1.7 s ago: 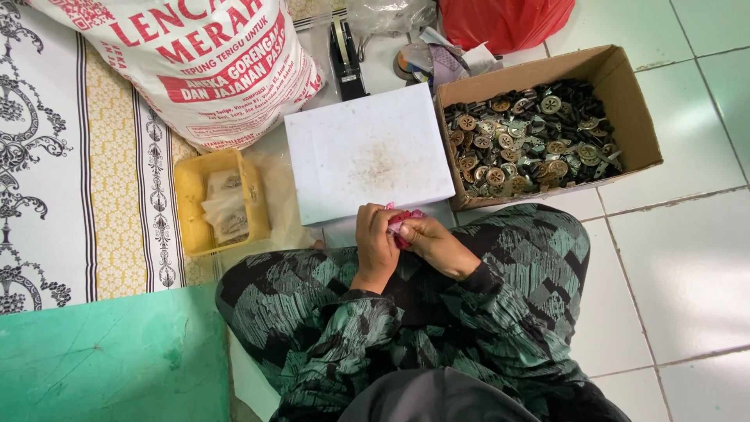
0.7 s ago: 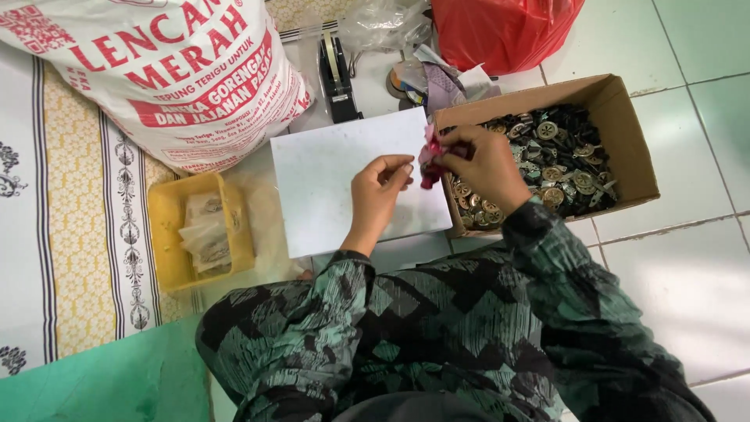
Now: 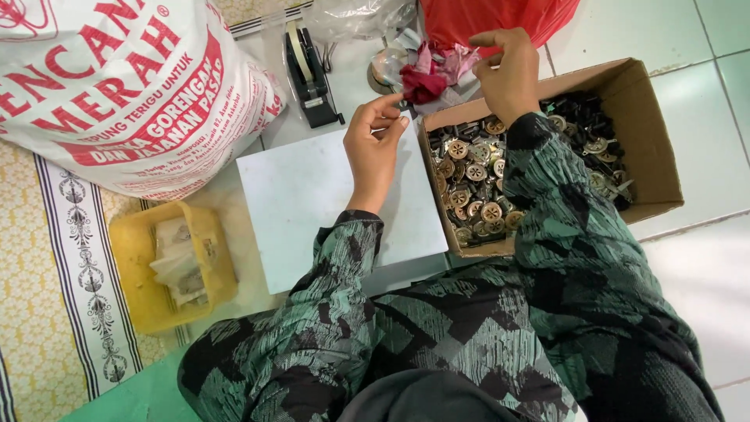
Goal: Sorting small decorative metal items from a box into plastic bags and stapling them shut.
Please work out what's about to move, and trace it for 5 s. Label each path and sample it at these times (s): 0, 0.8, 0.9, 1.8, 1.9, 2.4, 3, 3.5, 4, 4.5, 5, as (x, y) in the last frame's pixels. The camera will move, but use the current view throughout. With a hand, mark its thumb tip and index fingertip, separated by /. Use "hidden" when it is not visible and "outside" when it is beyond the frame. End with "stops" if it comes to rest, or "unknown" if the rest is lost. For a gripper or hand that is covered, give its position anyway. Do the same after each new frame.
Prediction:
round metal ornament: hidden hidden hidden (499, 149) (504, 149) (421, 176) (315, 212) (324, 207) stops
round metal ornament: hidden hidden hidden (504, 148) (508, 148) (442, 191) (323, 209) (348, 201) (332, 218) stops
left hand: (402, 120)/(399, 97) (496, 165)/(504, 153) (479, 170)/(480, 169) (500, 139)/(507, 130) (505, 138)/(512, 128) (396, 213)/(401, 218) (304, 219)/(305, 211) (317, 220)/(319, 209) (312, 214)/(306, 205) (317, 217)/(306, 204) (422, 208)/(424, 190)
right hand: (479, 63)/(471, 41) (514, 168)/(516, 156) (506, 171)/(509, 155) (515, 147)/(511, 141) (517, 147)/(514, 142) (455, 200)/(453, 192) (316, 215)/(314, 206) (345, 204)/(341, 193) (332, 218)/(327, 207) (327, 221)/(326, 211) (498, 169)/(495, 161)

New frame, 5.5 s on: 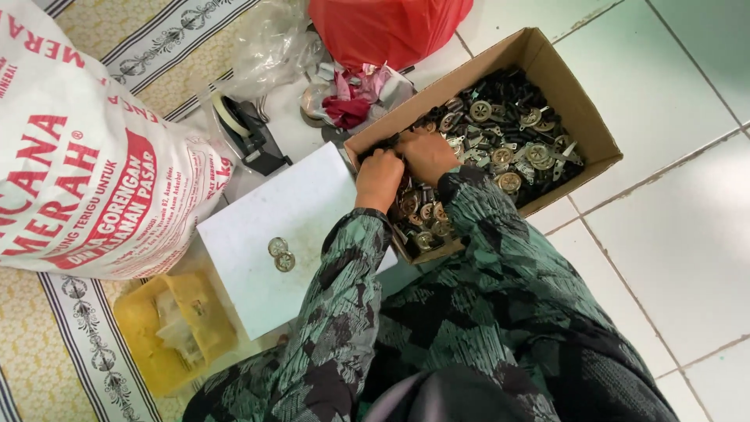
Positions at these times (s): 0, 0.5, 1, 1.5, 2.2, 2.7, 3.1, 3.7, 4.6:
round metal ornament: hidden hidden (396, 149) (370, 182) (265, 248) (266, 237) (265, 233) (262, 245) (270, 241)
round metal ornament: hidden hidden (400, 160) (376, 179) (262, 244) (263, 234) (260, 226) (261, 241) (264, 237)
left hand: (386, 172)/(389, 178) (391, 162)/(394, 156) (399, 145)/(398, 138) (371, 188)/(371, 175) (234, 277)/(227, 264) (255, 256)/(242, 247) (244, 254)/(238, 244) (259, 255)/(254, 248) (257, 253)/(245, 245)
right hand: (410, 156)/(402, 155) (411, 164)/(403, 153) (405, 153)/(405, 151) (377, 182)/(377, 182) (269, 253)/(272, 243) (267, 237)/(274, 233) (264, 228)/(267, 224) (261, 243)/(258, 242) (266, 235)/(271, 231)

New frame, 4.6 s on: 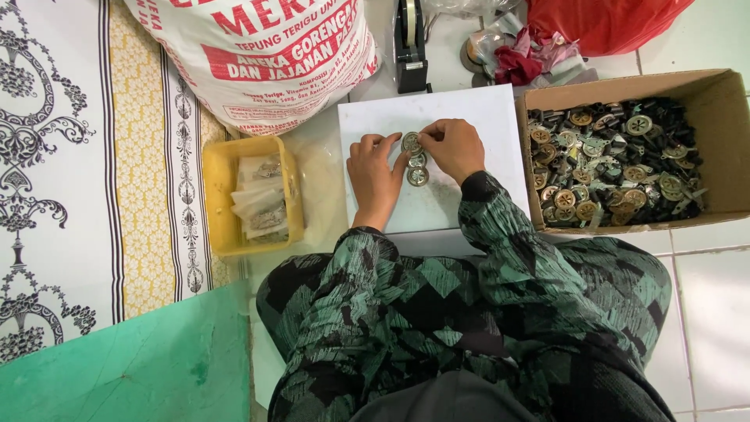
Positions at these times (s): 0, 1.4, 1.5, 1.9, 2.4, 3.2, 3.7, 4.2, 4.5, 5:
round metal ornament: hidden hidden hidden hidden hidden (581, 127) (471, 194) (406, 187) (416, 181) (417, 179)
round metal ornament: hidden hidden hidden hidden hidden (598, 137) (499, 198) (434, 195) (422, 197) (420, 197)
left hand: (407, 152)/(399, 139) (410, 153)/(406, 138) (419, 160)/(417, 141) (588, 154)/(593, 134) (532, 144)/(533, 136) (588, 124)/(587, 114) (475, 203)/(472, 186) (401, 190)/(399, 178) (409, 186)/(412, 174) (410, 190)/(410, 175)
right hand: (423, 139)/(423, 138) (435, 141)/(437, 132) (474, 146)/(474, 138) (618, 138)/(615, 132) (558, 153)/(556, 148) (619, 140)/(616, 133) (517, 198)/(508, 188) (444, 195)/(442, 186) (432, 197)/(430, 189) (431, 197)/(429, 186)

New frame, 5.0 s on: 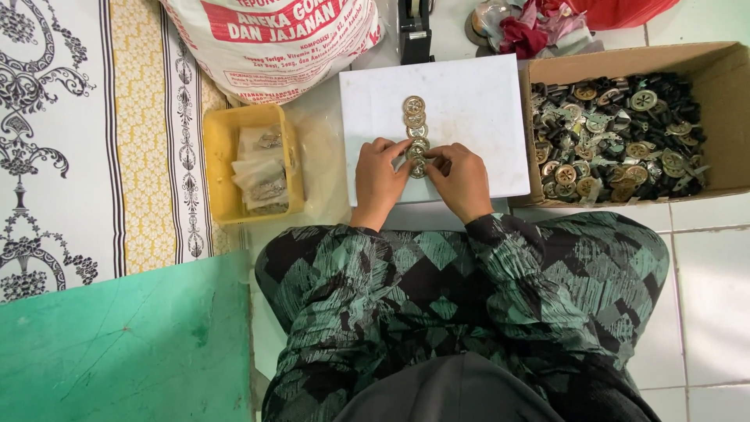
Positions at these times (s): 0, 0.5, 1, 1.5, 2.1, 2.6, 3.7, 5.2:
round metal ornament: hidden hidden hidden hidden hidden (582, 146) (421, 133) (433, 103)
round metal ornament: hidden hidden hidden hidden hidden (579, 163) (554, 132) (432, 121)
left hand: (410, 159)/(410, 144) (410, 159)/(406, 149) (412, 160)/(409, 147) (543, 152)/(546, 136) (534, 161)/(541, 159) (576, 147)/(582, 137) (416, 140)/(414, 124) (423, 137)/(423, 111)
right hand: (431, 166)/(429, 154) (430, 165)/(433, 147) (430, 167)/(432, 147) (586, 137)/(584, 129) (572, 168)/(575, 166) (593, 163)/(595, 157) (571, 132)/(569, 123) (439, 109)/(447, 114)

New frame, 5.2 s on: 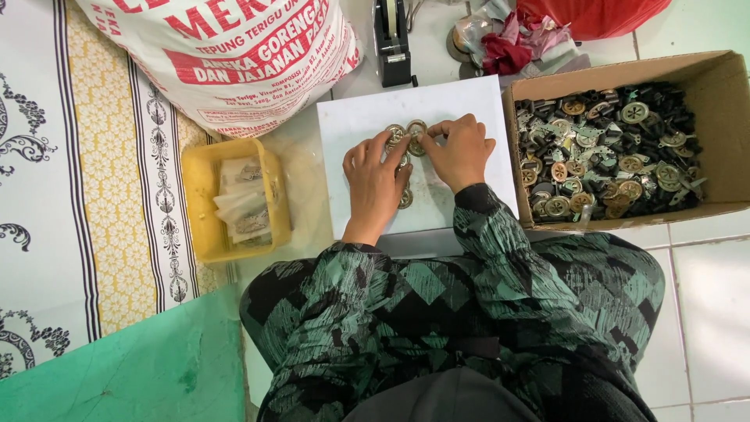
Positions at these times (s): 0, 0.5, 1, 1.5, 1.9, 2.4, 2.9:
left hand: (408, 165)/(406, 140) (411, 167)/(408, 143) (408, 165)/(397, 134) (409, 166)/(401, 139) (412, 166)/(404, 139) (518, 181)/(520, 150) (554, 164)/(558, 158)
right hand: (423, 135)/(432, 139) (424, 139)/(436, 122) (421, 159)/(427, 122) (430, 148)/(435, 125) (429, 149)/(434, 125) (556, 151)/(564, 137) (574, 168)/(573, 158)

